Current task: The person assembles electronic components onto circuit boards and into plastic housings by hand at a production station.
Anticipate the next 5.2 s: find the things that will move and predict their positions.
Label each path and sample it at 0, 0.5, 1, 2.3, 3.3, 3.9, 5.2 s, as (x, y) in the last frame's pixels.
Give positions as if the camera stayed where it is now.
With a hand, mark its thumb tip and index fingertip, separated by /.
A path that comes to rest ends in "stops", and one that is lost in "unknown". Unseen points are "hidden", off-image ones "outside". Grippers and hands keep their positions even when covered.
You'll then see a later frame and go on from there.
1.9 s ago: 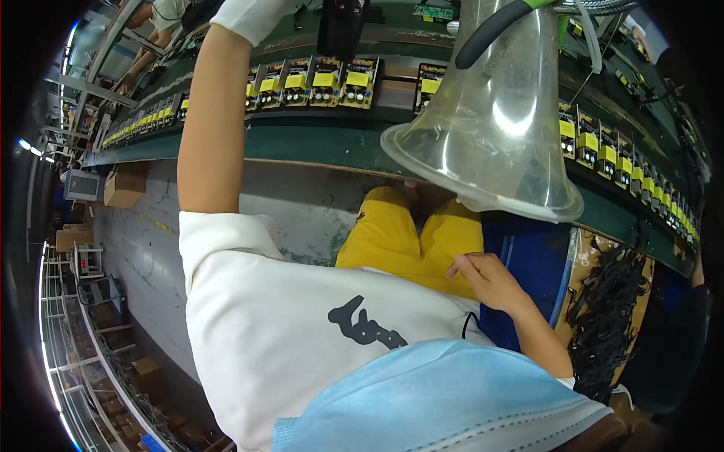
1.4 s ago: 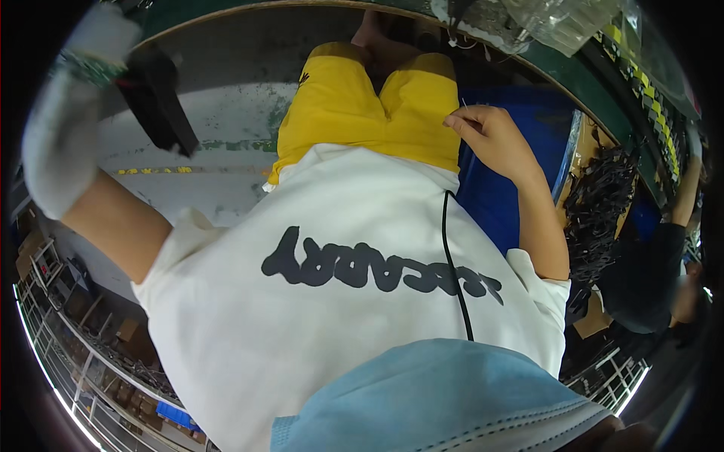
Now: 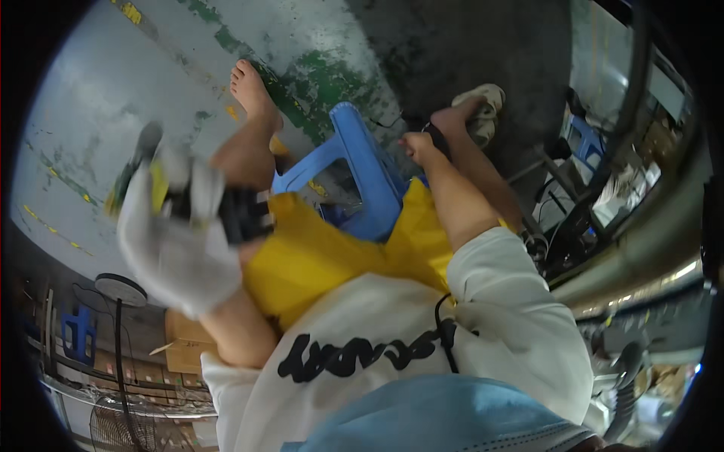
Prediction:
power adapter circuit board with black plug housing: (170, 192) (247, 285) (246, 120) (526, 390) (550, 375) stops
bundled black output cable: (390, 124) (424, 125) (437, 116) (524, 339) (530, 382) (527, 376) (532, 372)
thin silver solder wire: hidden hidden hidden hidden (516, 408) (515, 402) (539, 391)
left hand: (150, 189)/(159, 127) (299, 53)/(286, 50) (290, 43)/(303, 25) (500, 401)/(537, 367) (526, 401)/(568, 349) (522, 395)/(565, 350) (531, 399)/(570, 343)
right hand: (405, 135)/(403, 136) (433, 119)/(432, 118) (440, 111)/(438, 113) (520, 369)/(528, 358) (526, 396)/(537, 396) (522, 390)/(533, 391) (531, 391)/(531, 382)

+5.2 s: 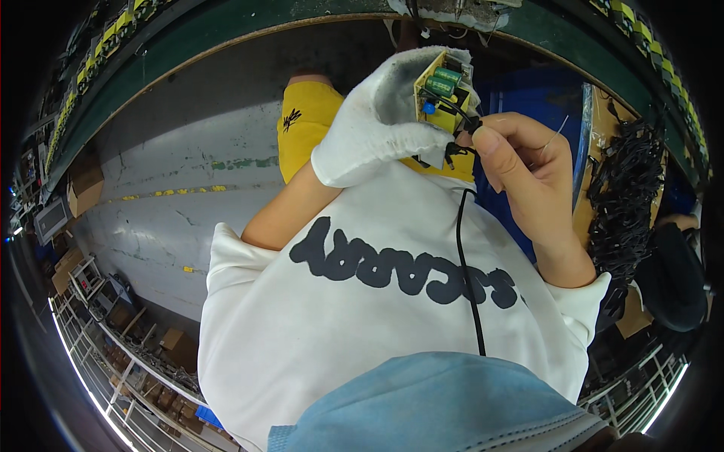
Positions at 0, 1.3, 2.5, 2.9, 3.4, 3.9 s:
power adapter circuit board with black plug housing: (443, 96) (450, 82) (455, 68) (454, 71) (447, 82) (445, 92)
bundled black output cable: (471, 125) (488, 73) (495, 63) (494, 63) (486, 74) hidden
thin silver solder wire: (559, 129) (547, 78) (547, 70) (546, 70) (537, 73) (538, 74)
left hand: (451, 146)/(439, 52) (480, 99)/(474, 57) (499, 87)/(477, 67) (495, 87)/(476, 65) (479, 105)/(473, 64) (484, 124)/(485, 90)
right hand: (475, 141)/(464, 135) (502, 86)/(495, 85) (509, 75)/(498, 73) (509, 75)/(497, 71) (500, 81)/(489, 79) (493, 88)/(480, 87)

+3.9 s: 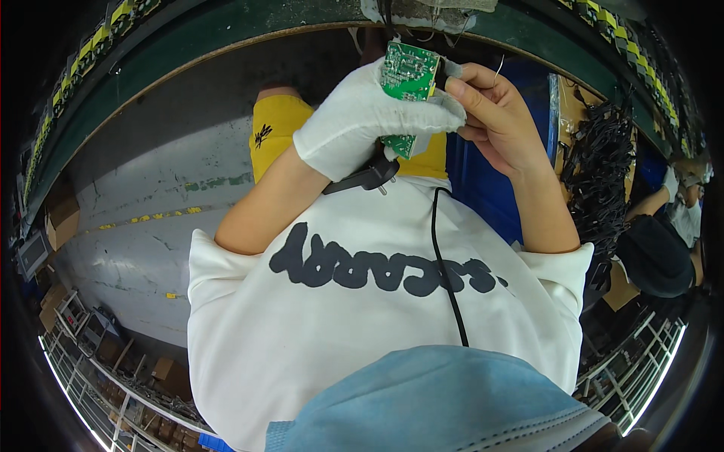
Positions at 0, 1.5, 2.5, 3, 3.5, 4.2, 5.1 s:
power adapter circuit board with black plug housing: (408, 93) (409, 85) (409, 52) (409, 54) (406, 62) (185, 87) hidden
thin silver solder wire: (500, 67) (500, 44) (460, 44) (459, 41) (488, 44) hidden hidden
left hand: (449, 120)/(447, 87) (447, 96)/(448, 89) (453, 58)/(438, 54) (452, 60)/(437, 54) (451, 82)/(435, 67) (261, 112)/(249, 41) unknown
right hand: (455, 85)/(442, 85) (447, 71)/(439, 54) (476, 58)/(472, 47) (477, 58)/(473, 45) (506, 68)/(496, 58) (416, 153)/(415, 156) (452, 102)/(452, 114)

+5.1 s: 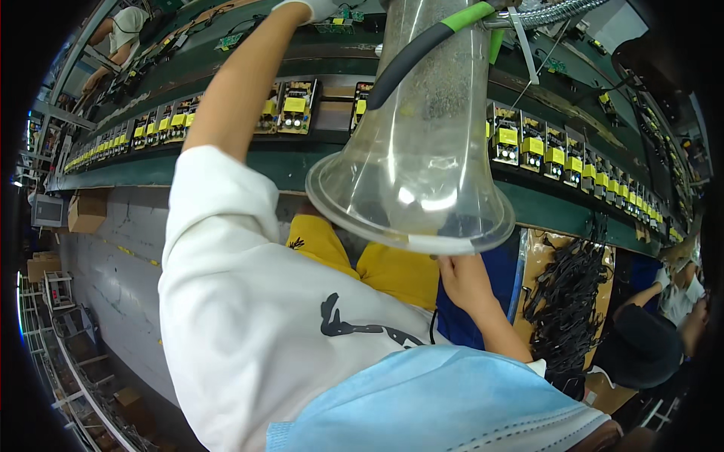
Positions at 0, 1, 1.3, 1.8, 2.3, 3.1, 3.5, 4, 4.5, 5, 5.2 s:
power adapter circuit board with black plug housing: (295, 107) (374, 296) (393, 252) (331, 235) (351, 258) (393, 264) (412, 256) (411, 261) (405, 264) (403, 269) (398, 273)
bundled black output cable: hidden hidden hidden hidden (623, 277) (441, 283) (427, 284) (419, 296) (414, 301) stops
thin silver solder wire: hidden hidden hidden hidden hidden (496, 274) (462, 291) (461, 290) (469, 273) (466, 270) (468, 260)
left hand: (343, 12)/outside (383, 333)/(400, 277) (390, 287)/(385, 247) (337, 251)/(357, 218) (352, 269)/(370, 242) (393, 291)/(397, 247) (409, 288)/(406, 238) (409, 292)/(405, 240) (403, 290)/(403, 245) (402, 290)/(402, 251) (401, 290)/(407, 256)
right hand: (434, 252)/(436, 261) (394, 307)/(389, 273) (416, 304)/(427, 259) (591, 231)/(596, 243) (641, 264)/(637, 257) (445, 302)/(442, 297) (426, 292)/(434, 292) (420, 299)/(424, 300) (423, 287)/(419, 300) (420, 289)/(419, 299) (426, 279)/(422, 291)

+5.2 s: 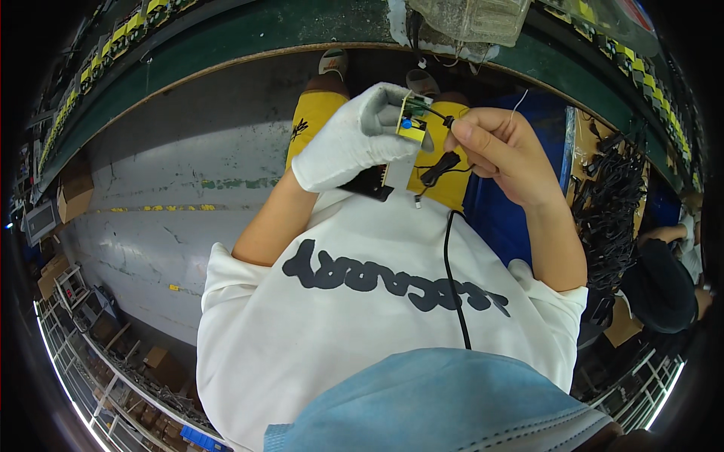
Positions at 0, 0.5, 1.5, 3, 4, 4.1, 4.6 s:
power adapter circuit board with black plug housing: (409, 128) (402, 128) (435, 87) (442, 77) (442, 75) (442, 75) (397, 96)
bundled black output cable: (441, 162) (428, 105) hidden hidden hidden hidden hidden
thin silver solder wire: (518, 104) (512, 99) (485, 78) (487, 73) (484, 65) (484, 64) (480, 167)
left hand: (422, 146)/(421, 99) (417, 123)/(444, 105) (480, 103)/(463, 89) (488, 92)/(471, 83) (491, 91)/(471, 81) (490, 92)/(470, 81) (437, 111)/(417, 94)
right hand: (457, 128)/(451, 147) (446, 117)/(451, 129) (506, 96)/(507, 90) (508, 86)/(511, 79) unknown

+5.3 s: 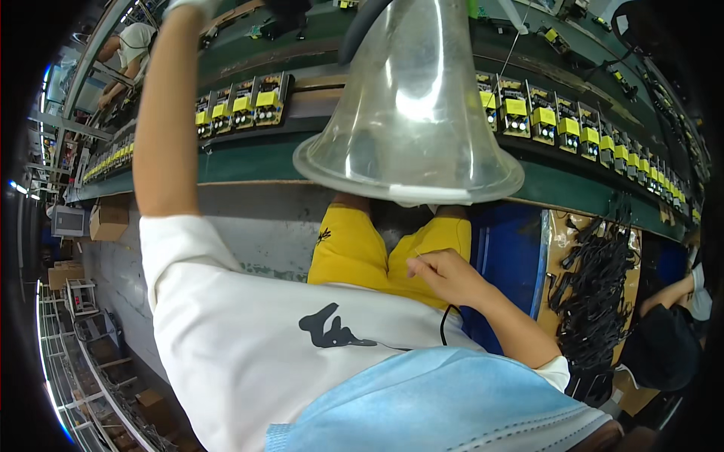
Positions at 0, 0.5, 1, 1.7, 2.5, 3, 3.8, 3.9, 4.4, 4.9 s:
power adapter circuit board with black plug housing: (283, 11) (339, 17) (320, 27) hidden hidden hidden hidden hidden hidden hidden
power adapter circuit board with black plug housing: (268, 101) (271, 101) (274, 101) (400, 277) (376, 232) (378, 240) (395, 239) (399, 232) stops
bundled black output cable: hidden hidden hidden hidden hidden (616, 222) (437, 247) (432, 244) (431, 252) (429, 262)
thin silver solder wire: hidden hidden hidden (440, 245) (603, 195) (569, 203) (465, 226) (463, 230) (458, 254) (461, 243)
left hand: outside (343, 25)/(339, 3) (273, 124)/(294, 62) (402, 334)/(415, 247) (354, 241)/(357, 195) (357, 237)/(376, 208) (395, 254)/(398, 211) (407, 254)/(403, 205) (418, 261)/(410, 205) (417, 260)/(406, 201)
right hand: (412, 264)/(416, 272) (414, 271)/(414, 272) (420, 266)/(417, 270) (409, 281)/(404, 254) (595, 193)/(607, 193) (628, 204)/(631, 199) (451, 260)/(447, 253) (440, 256)/(441, 249) (439, 255)/(446, 248) (438, 250)/(442, 253)

